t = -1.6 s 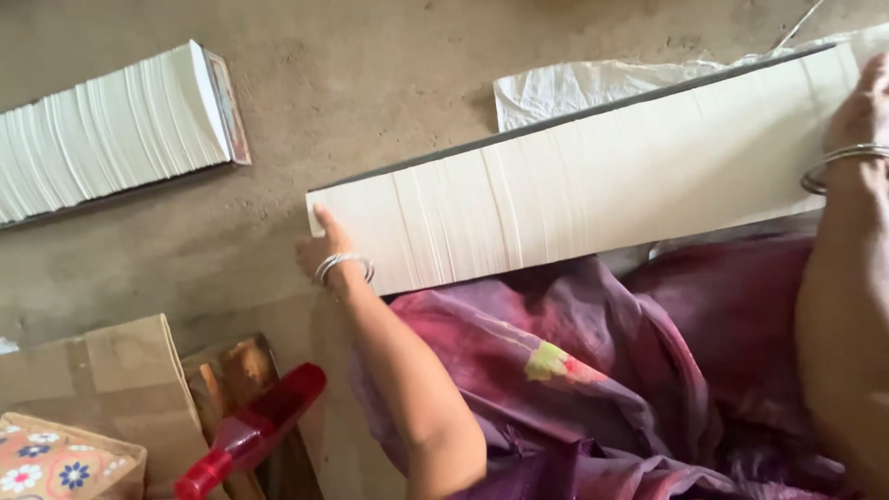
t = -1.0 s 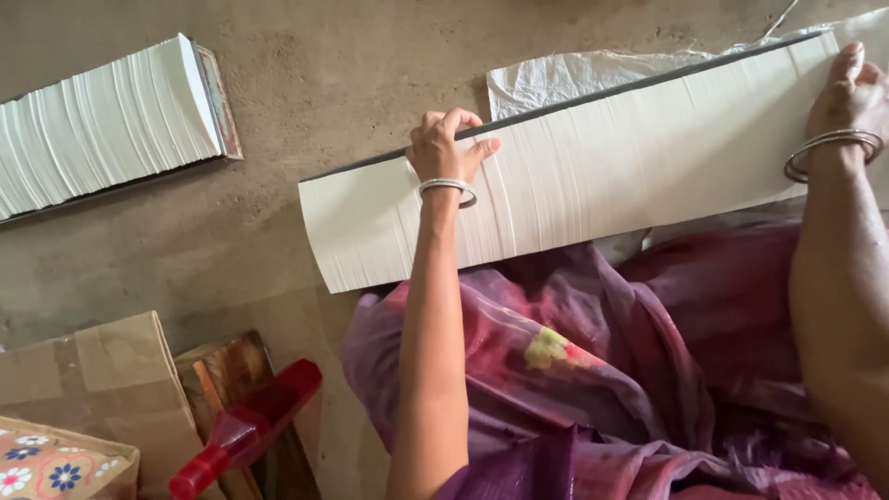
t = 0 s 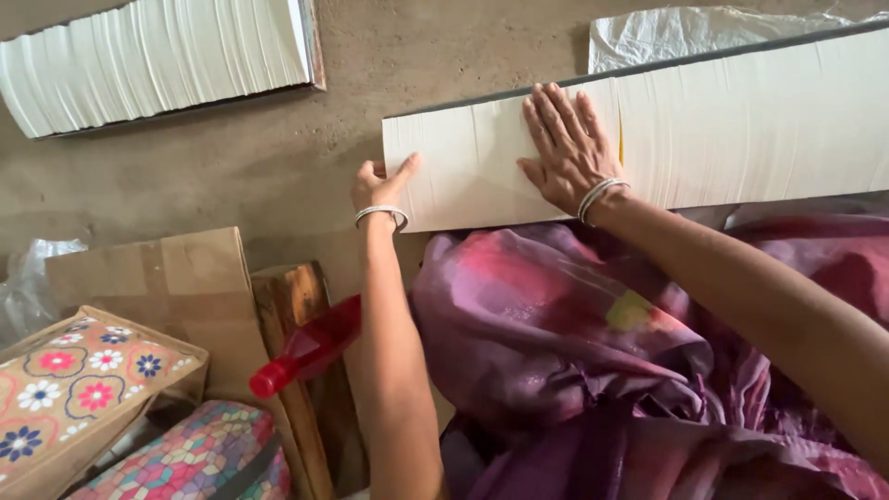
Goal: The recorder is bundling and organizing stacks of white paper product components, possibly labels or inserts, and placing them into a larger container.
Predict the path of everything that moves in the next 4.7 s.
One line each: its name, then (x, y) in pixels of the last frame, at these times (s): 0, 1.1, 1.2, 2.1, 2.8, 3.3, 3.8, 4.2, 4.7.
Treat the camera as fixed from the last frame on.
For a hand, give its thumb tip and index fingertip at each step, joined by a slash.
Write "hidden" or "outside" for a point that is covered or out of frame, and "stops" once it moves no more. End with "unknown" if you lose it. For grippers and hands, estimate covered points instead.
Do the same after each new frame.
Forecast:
left hand: (419, 160)/(391, 170) (683, 138)/(633, 31) (671, 142)/(626, 42) outside outside outside outside outside outside
right hand: (520, 160)/(532, 98) outside outside outside outside outside outside outside outside

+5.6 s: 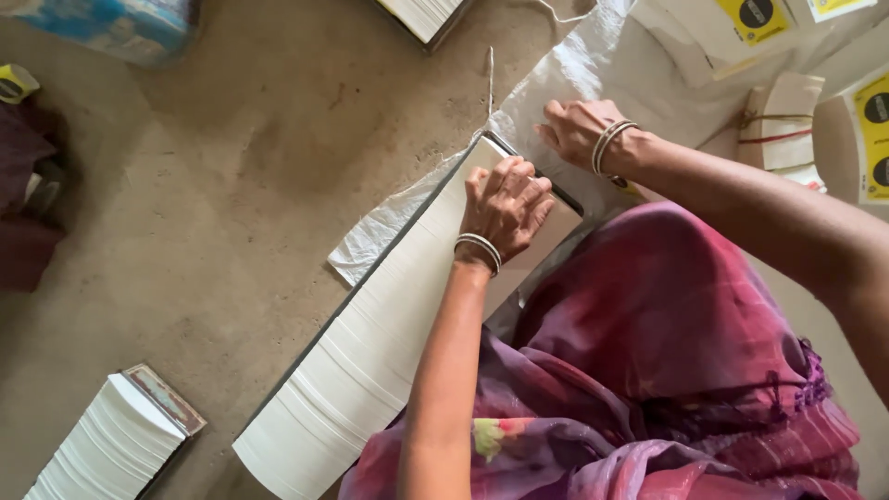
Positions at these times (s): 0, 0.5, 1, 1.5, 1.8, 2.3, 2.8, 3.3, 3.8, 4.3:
small bunch of yellow printed paper blanks: (590, 156) (543, 161) (536, 158) (527, 161) (526, 163) (521, 161) (520, 143) stops
rubber-banded bundle of paper blanks: (782, 132) (782, 132) (782, 132) (782, 132) (782, 132) (782, 132) (782, 132) (782, 132) (778, 90) hidden
left hand: (549, 202)/(543, 183) (544, 200)/(538, 177) (541, 198)/(540, 171) (539, 201)/(533, 181) (537, 199)/(537, 161) (535, 189)/(531, 159) (491, 128)/(476, 118) (491, 136)/(490, 128) (548, 206)/(554, 167) (513, 240)/(550, 207)
right hand: (539, 128)/(559, 117) (483, 131)/(506, 130) (459, 137)/(487, 131) (569, 193)/(554, 180) (568, 199)/(556, 183) (563, 196)/(572, 189) (585, 189)/(597, 188) (552, 243)/(543, 212) (725, 140)/(811, 47) (478, 58)/outside

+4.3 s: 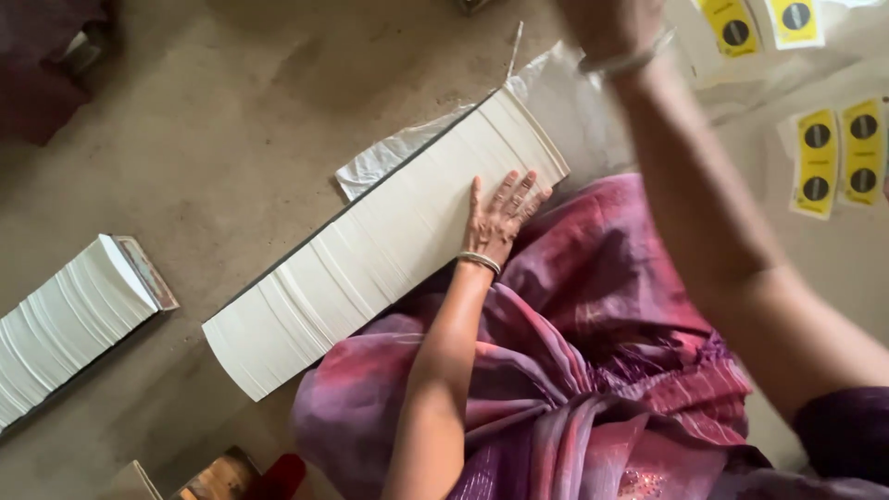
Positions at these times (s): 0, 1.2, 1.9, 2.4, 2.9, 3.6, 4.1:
rubber-banded bundle of paper blanks: hidden (506, 68) (430, 190) (326, 248) (288, 339) (239, 388) (209, 251)
left hand: (505, 211)/(546, 186) (253, 370)/(267, 357) (245, 371)/(260, 355) (252, 389)/(275, 377) (279, 375)/(298, 360) (279, 374)/(278, 352) (248, 366)/(247, 377)
right hand: (533, 28)/outside (492, 107)/(496, 71) (441, 212)/(418, 170) (345, 298)/(308, 265) (312, 343)/(263, 345) (264, 385)/(210, 391) (231, 290)/(204, 251)

